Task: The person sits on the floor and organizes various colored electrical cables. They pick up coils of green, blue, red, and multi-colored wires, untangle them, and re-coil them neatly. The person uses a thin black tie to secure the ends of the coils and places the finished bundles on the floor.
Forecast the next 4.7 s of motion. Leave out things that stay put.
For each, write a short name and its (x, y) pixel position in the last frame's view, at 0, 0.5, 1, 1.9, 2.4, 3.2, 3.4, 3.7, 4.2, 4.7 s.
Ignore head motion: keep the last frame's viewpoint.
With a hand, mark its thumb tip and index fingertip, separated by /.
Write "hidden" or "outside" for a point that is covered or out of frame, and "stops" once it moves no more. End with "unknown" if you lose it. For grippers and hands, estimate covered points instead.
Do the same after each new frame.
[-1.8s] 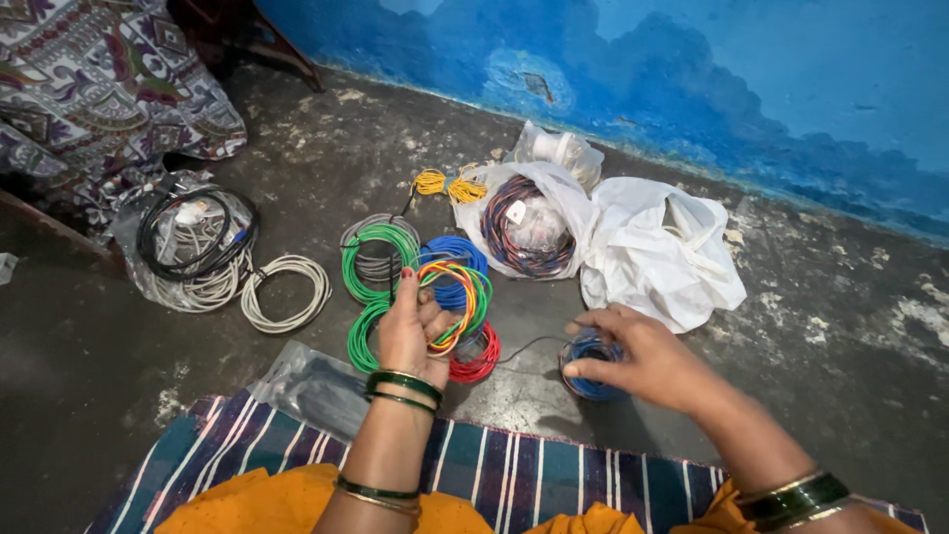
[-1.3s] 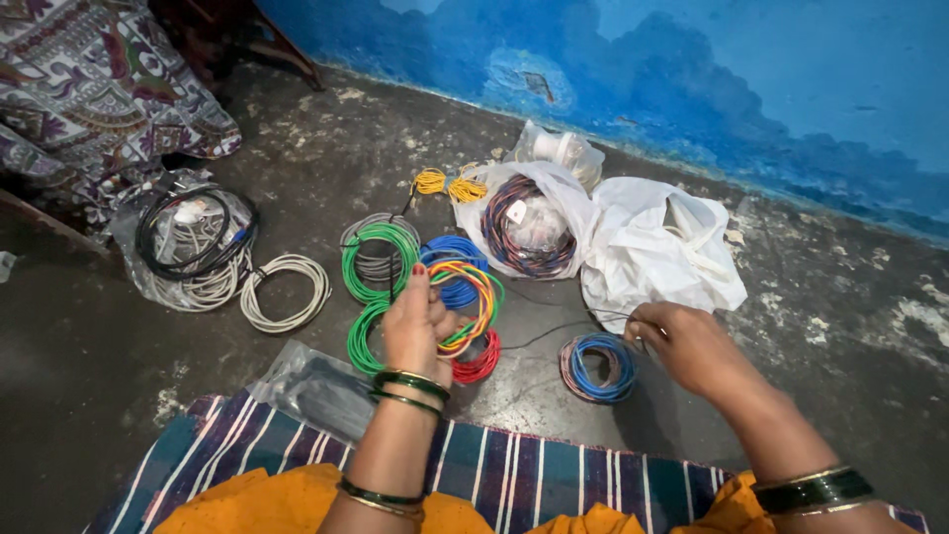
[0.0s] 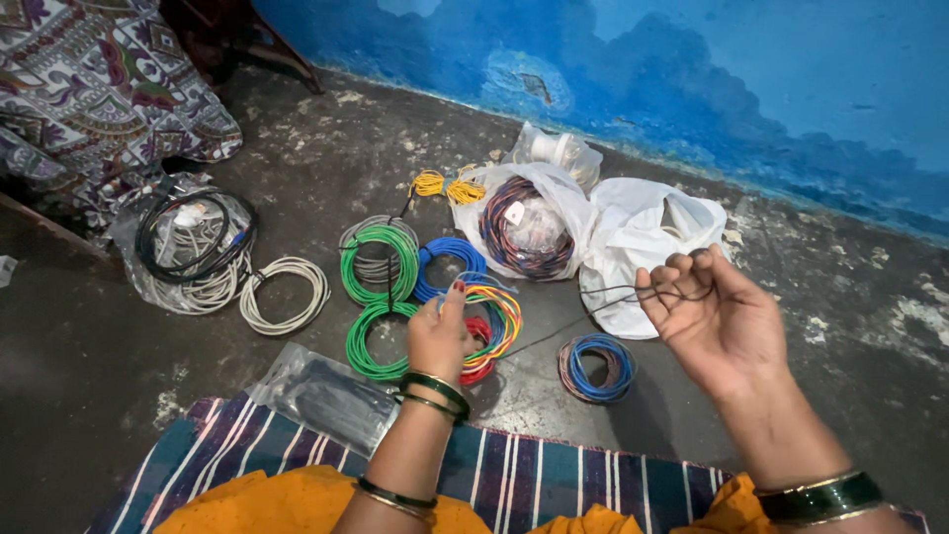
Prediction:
multicolored wire coil (yellow, red, green): (482, 322) (492, 333) (588, 371) (616, 375) (604, 381) (509, 347) (492, 338) (495, 332) (516, 349) (547, 351)
blue and pink wire coil: (596, 368) (596, 368) (596, 368) (612, 383) (602, 386) (513, 355) (495, 354) (501, 339) (517, 345) (541, 341)
thin black tie: (638, 295) (683, 242) (641, 337) (646, 334) (630, 340) (739, 279) (746, 271) (633, 321) (583, 327) (580, 324)
left hand: (457, 285)/(467, 312) (476, 291)/(477, 319) (576, 325)/(576, 344) (592, 341)/(564, 346) (597, 377)/(564, 357) (494, 330)/(492, 331) (474, 323)/(477, 331) (483, 313)/(458, 292) (503, 322)/(476, 298) (570, 337)/(534, 301)
right hand: (713, 248)/(708, 264) (677, 260)/(663, 228) (587, 354)/(596, 288) (627, 357)/(640, 358) (619, 364)/(627, 358) (673, 273)/(643, 272) (686, 265)/(653, 256) (616, 335)/(578, 319) (571, 349)/(536, 300) (584, 348)/(583, 294)

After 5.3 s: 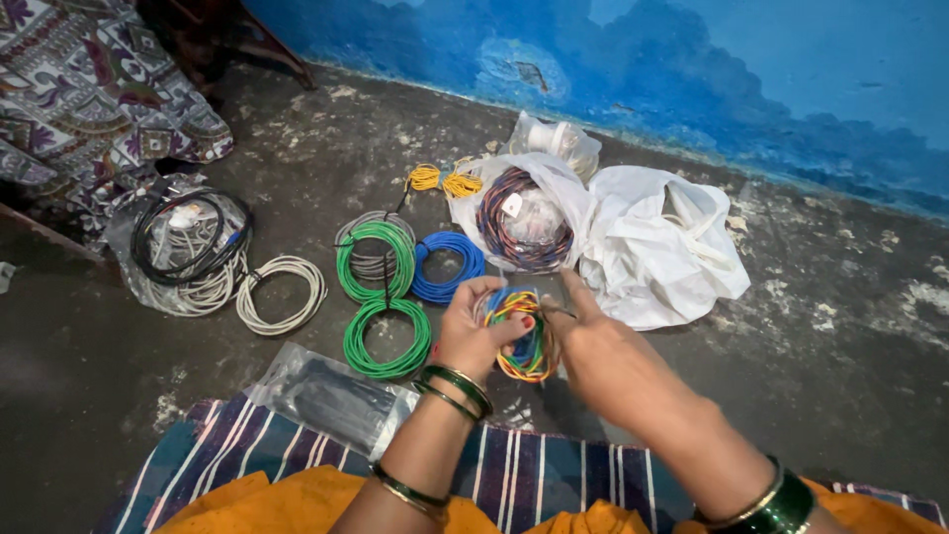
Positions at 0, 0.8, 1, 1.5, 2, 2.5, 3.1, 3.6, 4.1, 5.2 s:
multicolored wire coil (yellow, red, green): (520, 337) (523, 335) (525, 335) (534, 339) (558, 347) (559, 340) (552, 328) (564, 330) stops
blue and pink wire coil: (516, 326) (521, 325) (522, 327) (517, 313) (567, 329) (567, 325) (564, 312) (576, 312) stops
thin black tie: (558, 310) (547, 318) (557, 316) (582, 311) (606, 307) (588, 280) (575, 286) (582, 290) (583, 289) (573, 288)
left hand: (525, 323)/(502, 286) (523, 322)/(507, 283) (509, 314)/(507, 285) (529, 322)/(520, 290) (532, 322)/(543, 287) (538, 311)/(549, 281) (524, 307)/(533, 271) (536, 307)/(539, 270) (538, 311)/(542, 274) (539, 306)/(547, 279)
right hand: (571, 346)/(544, 306) (552, 337)/(554, 321) (552, 352)/(551, 339) (540, 341)/(556, 335) (615, 260)/(579, 262) (601, 290)/(575, 299) (588, 318)/(566, 304) (592, 316)/(566, 293) (591, 316)/(574, 295) (592, 301)/(580, 284)

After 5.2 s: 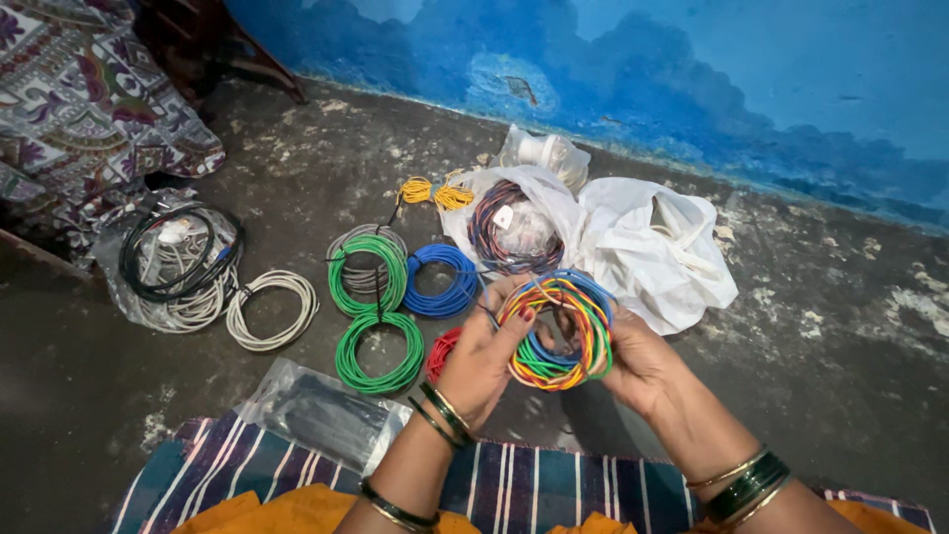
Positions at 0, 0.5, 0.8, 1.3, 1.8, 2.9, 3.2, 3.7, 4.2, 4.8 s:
multicolored wire coil (yellow, red, green): (556, 335) (517, 333) (489, 330) (448, 305) (486, 302) (510, 302) (544, 307) (562, 298) (571, 294) (571, 284)
blue and pink wire coil: (565, 317) (523, 324) (494, 320) (448, 287) (482, 304) (504, 328) (522, 310) (534, 300) (540, 295) (551, 290)
thin black tie: (564, 297) (634, 268) (643, 271) (575, 349) (492, 340) hidden hidden hidden hidden hidden
left hand: (529, 315)/(537, 288) (504, 313)/(504, 280) (481, 303)/(485, 283) (437, 284)/(425, 257) (479, 291)/(463, 264) (481, 295)/(476, 275) (516, 323)/(504, 271) (527, 324)/(507, 297) (504, 307)/(512, 323) (509, 370)/(505, 380)
right hand: (582, 309)/(570, 292) (690, 265)/(699, 256) (709, 267)/(714, 254) (613, 366)/(588, 368) (509, 373)/(496, 370) (516, 389)/(519, 311) (524, 351)/(542, 319) (540, 321)/(537, 305) (548, 315)/(566, 295) (560, 318)/(586, 280)

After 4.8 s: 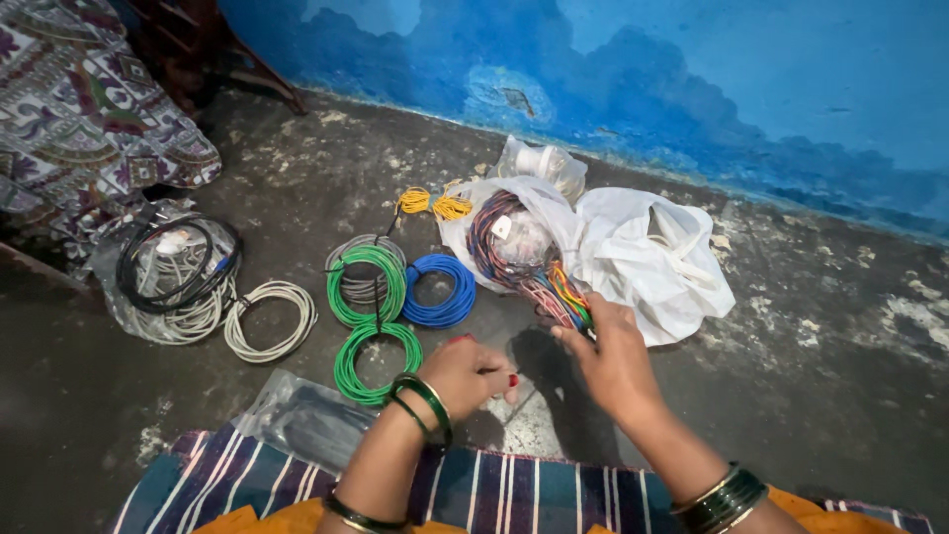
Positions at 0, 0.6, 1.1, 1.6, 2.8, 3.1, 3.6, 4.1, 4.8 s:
multicolored wire coil (yellow, red, green): (568, 295) (543, 284) (500, 322) (530, 356) (493, 330) (506, 339) (505, 339) (493, 333) (500, 308)
blue and pink wire coil: (549, 301) (538, 288) (500, 323) (530, 357) (511, 333) (524, 344) (507, 342) (498, 336) (503, 317)
thin black tie: hidden hidden (532, 333) hidden (514, 361) (539, 375) (556, 348) (530, 353) (523, 341)
left hand: (506, 382)/(503, 392) (542, 325)/(539, 312) (481, 315)/(502, 314) (514, 332)/(521, 347) (469, 299)/(483, 322) (484, 303)/(495, 328) (489, 310)/(505, 303) (480, 304)/(491, 311) (485, 314)/(505, 300)
right hand: (558, 330)/(583, 291) (558, 341)/(552, 303) (538, 327)/(535, 310) (602, 299)/(596, 294) (550, 339)/(537, 293) (556, 356)/(529, 348) (550, 360)/(572, 354) (540, 356)/(571, 370) (547, 338)/(579, 371)

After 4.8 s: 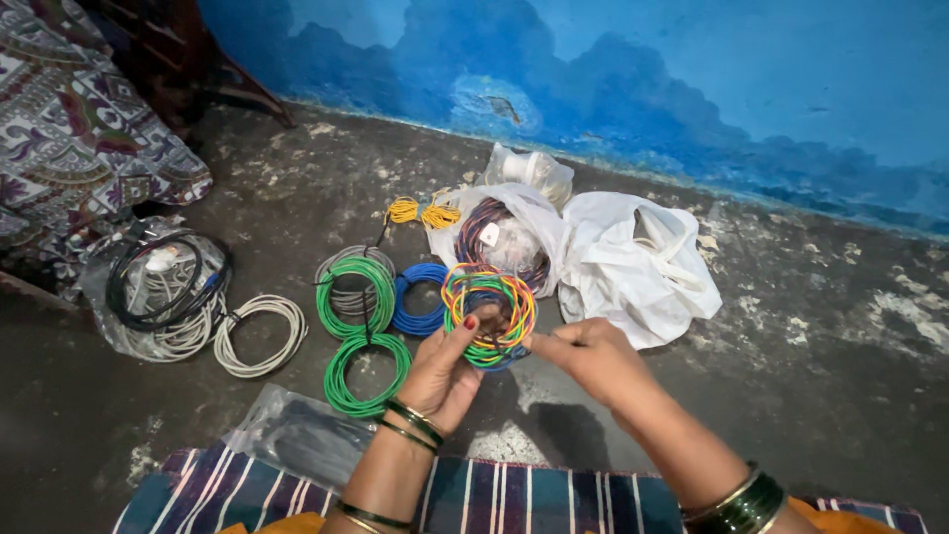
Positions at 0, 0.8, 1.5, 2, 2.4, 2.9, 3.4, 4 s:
multicolored wire coil (yellow, red, green): (488, 314) (471, 304) (475, 307) (478, 298) (502, 304) (501, 305) (490, 306) (484, 300)
blue and pink wire coil: (491, 323) (481, 322) (481, 324) (485, 319) (510, 325) (507, 323) (494, 326) (489, 322)
thin black tie: (512, 347) (517, 336) (510, 330) (517, 335) (534, 352) (532, 347) (527, 344) (509, 333)
right hand: (535, 343)/(568, 375) (524, 342)/(540, 313) (526, 337)/(521, 319) (575, 314)/(574, 298) (572, 310)/(573, 290) (566, 305)/(565, 299) (539, 324)/(545, 324) (508, 343)/(529, 312)

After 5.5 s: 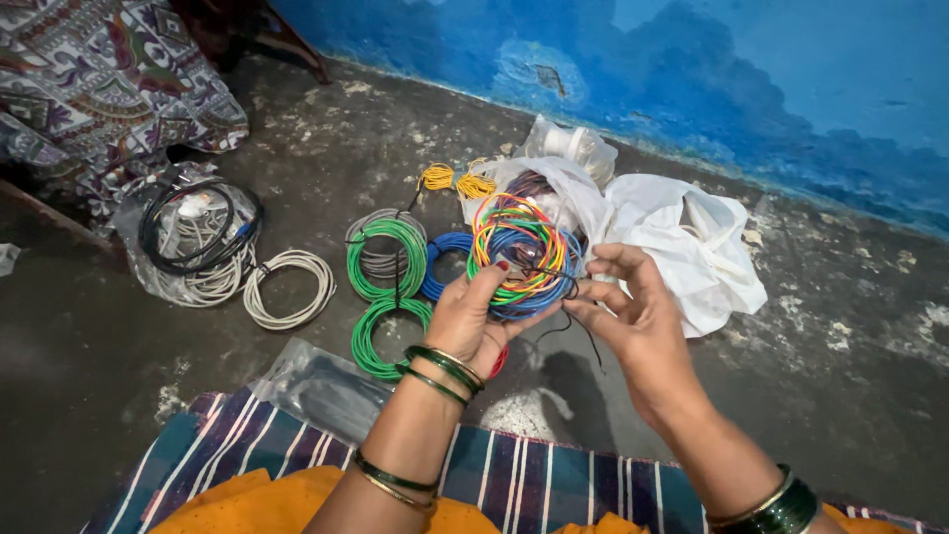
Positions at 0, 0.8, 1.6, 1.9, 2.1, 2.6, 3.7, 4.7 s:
multicolored wire coil (yellow, red, green): (517, 248) (521, 258) (528, 265) (518, 262) (522, 263) (525, 263) (497, 267) (536, 292)
blue and pink wire coil: (532, 271) (529, 280) (535, 287) (526, 282) (528, 283) (529, 282) (506, 280) (540, 307)
thin black tie: (566, 297) (567, 299) (574, 301) (568, 294) (565, 302) (571, 296) (582, 288) (560, 317)
left hand: (503, 262)/(528, 255) (509, 273)/(530, 261) (515, 276)/(542, 271) (505, 274)/(529, 269) (507, 275)/(531, 268) (510, 276)/(535, 268) (487, 281)/(506, 270) (521, 309)/(514, 296)
right hand: (574, 308)/(593, 251) (591, 286)/(582, 269) (585, 291)/(581, 280) (573, 304)/(574, 268) (559, 317)/(575, 274) (572, 304)/(580, 275) (628, 289)/(618, 299) (553, 320)/(547, 278)

